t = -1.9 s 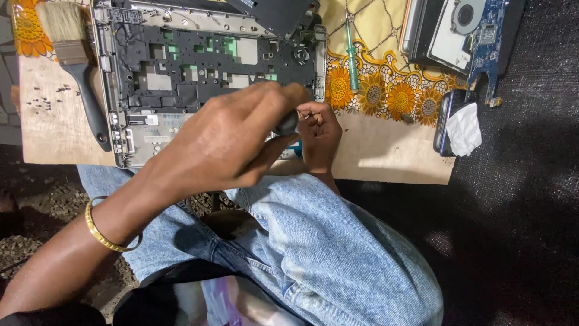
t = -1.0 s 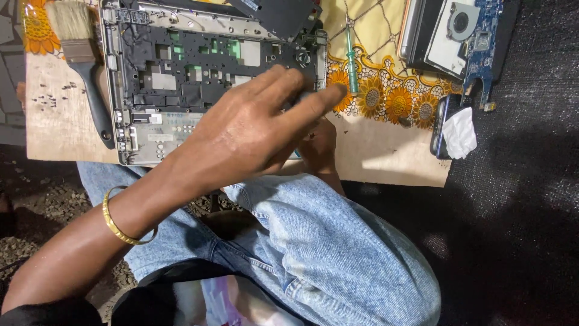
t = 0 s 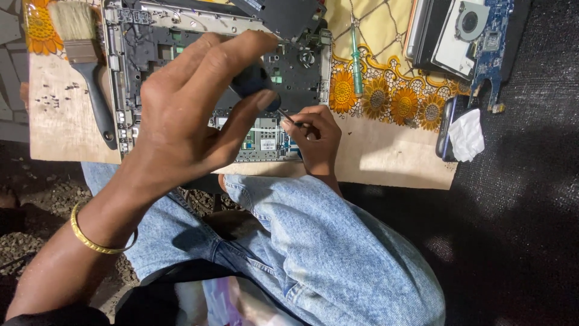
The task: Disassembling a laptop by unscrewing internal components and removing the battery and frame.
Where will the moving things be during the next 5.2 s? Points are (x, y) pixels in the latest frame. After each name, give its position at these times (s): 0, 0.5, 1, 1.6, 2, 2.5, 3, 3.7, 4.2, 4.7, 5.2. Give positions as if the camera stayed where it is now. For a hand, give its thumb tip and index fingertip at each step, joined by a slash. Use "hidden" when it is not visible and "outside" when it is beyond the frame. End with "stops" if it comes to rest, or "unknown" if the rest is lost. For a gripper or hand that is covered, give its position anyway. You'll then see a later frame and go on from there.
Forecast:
blue-handled screwdriver: (262, 92) (261, 85) (271, 93) (266, 89) (263, 87) (285, 116) (277, 110) (272, 96) (271, 96) (277, 95) (277, 95)
left hand: (271, 83)/(272, 44) (266, 77)/(265, 36) (286, 89)/(287, 49) (278, 90)/(283, 51) (272, 85)/(273, 46) (298, 114)/(306, 87) (287, 112)/(296, 80) (281, 103)/(290, 67) (278, 97)/(292, 67) (285, 100)/(296, 67) (285, 99)/(294, 64)
right hand: (285, 122)/(290, 122) (291, 123)/(295, 121) (290, 124)/(296, 122) (301, 118)/(299, 113) (286, 123)/(289, 121) (290, 124)/(289, 122) (293, 125)/(289, 115) (300, 119)/(293, 116) (299, 117)/(293, 115) (287, 121)/(283, 122) (286, 123)/(282, 122)

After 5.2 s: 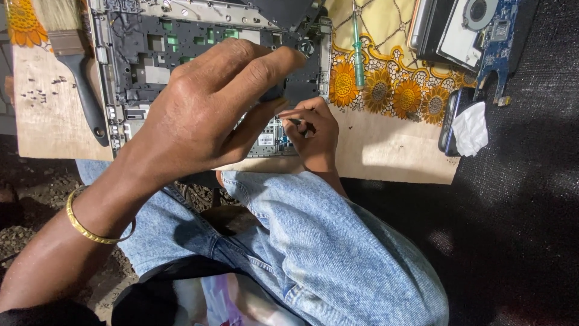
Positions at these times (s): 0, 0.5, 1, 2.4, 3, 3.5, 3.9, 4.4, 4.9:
blue-handled screwdriver: (273, 92) (270, 91) (267, 88) (263, 91) (258, 89) (156, 83) (129, 141) (139, 137) (189, 138)
left hand: (281, 96)/(291, 59) (280, 95)/(290, 57) (278, 90)/(287, 54) (277, 97)/(283, 54) (272, 91)/(276, 48) (162, 89)/(124, 21) (112, 155)/(61, 73) (97, 167)/(37, 73) (172, 156)/(152, 111)
right hand: (284, 118)/(280, 117) (287, 116)/(281, 116) (286, 115)/(281, 117) (283, 117)/(280, 114) (280, 118)/(281, 115) (333, 122)/(323, 134) (328, 132)/(321, 157) (329, 123)/(316, 150) (340, 110)/(306, 131)

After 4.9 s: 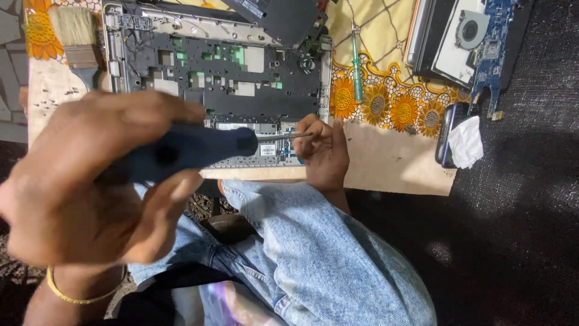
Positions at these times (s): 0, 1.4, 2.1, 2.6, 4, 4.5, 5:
blue-handled screwdriver: (199, 148) (283, 111) (291, 119) (242, 95) (175, 289) (169, 290) (159, 292)
left hand: (182, 164)/(166, 123) (289, 113)/(300, 84) (300, 119)/(309, 94) (248, 92)/(241, 54) (226, 283)/(229, 265) unknown
right hand: (339, 122)/(306, 142) (320, 122)/(311, 144) (320, 122)/(314, 143) (288, 135)/(292, 122) (373, 84)/(365, 86) (450, 135)/(432, 138) (401, 216)/(387, 214)

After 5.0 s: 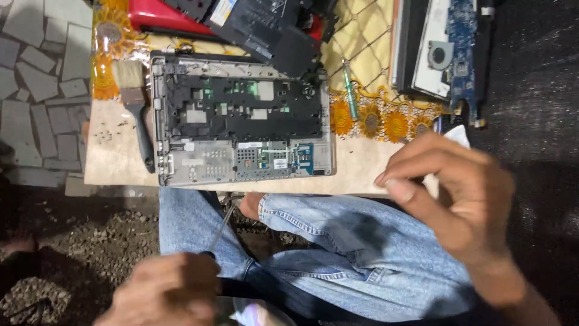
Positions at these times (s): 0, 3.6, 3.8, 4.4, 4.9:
blue-handled screwdriver: (210, 258) hidden (299, 272) (320, 253) (299, 210)
right hand: (391, 180)/(382, 183) (361, 166)/(351, 174) (365, 165)/(353, 173) (358, 166)/(348, 175) (399, 209)/(388, 215)

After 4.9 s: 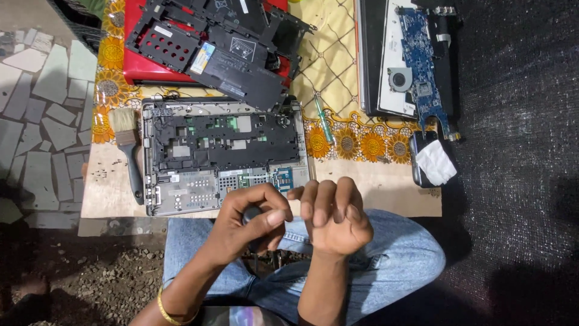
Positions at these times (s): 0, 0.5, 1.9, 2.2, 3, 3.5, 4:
blue-handled screwdriver: (253, 217) (246, 210) (243, 211) (247, 210) (252, 284) hidden hidden
left hand: (282, 214)/(286, 223) (275, 200)/(278, 213) (269, 195)/(270, 189) (265, 190)/(267, 183) (250, 297)/(262, 309) unknown
right hand: (346, 211)/(340, 219) (349, 238)/(338, 248) (325, 238)/(318, 244) (307, 231)/(305, 241) (481, 243)/(478, 240) (475, 246)/(469, 241) (473, 248)/(470, 245)

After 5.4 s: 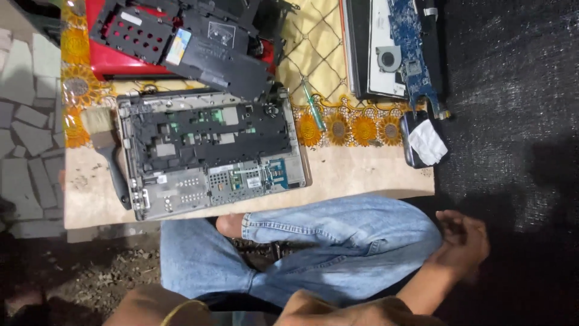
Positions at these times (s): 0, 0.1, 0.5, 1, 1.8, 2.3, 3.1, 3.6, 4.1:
blue-handled screwdriver: hidden hidden (351, 248) (284, 223) (274, 218) (338, 245) (333, 235) stops
right hand: (464, 222)/(461, 222) (463, 222)/(459, 218) (472, 225)/(468, 221) (471, 210)/(466, 213) (495, 238)/(484, 238) (418, 261)/(404, 261) (401, 270)/(389, 268) (393, 273)/(382, 274) (374, 286)/(360, 284)

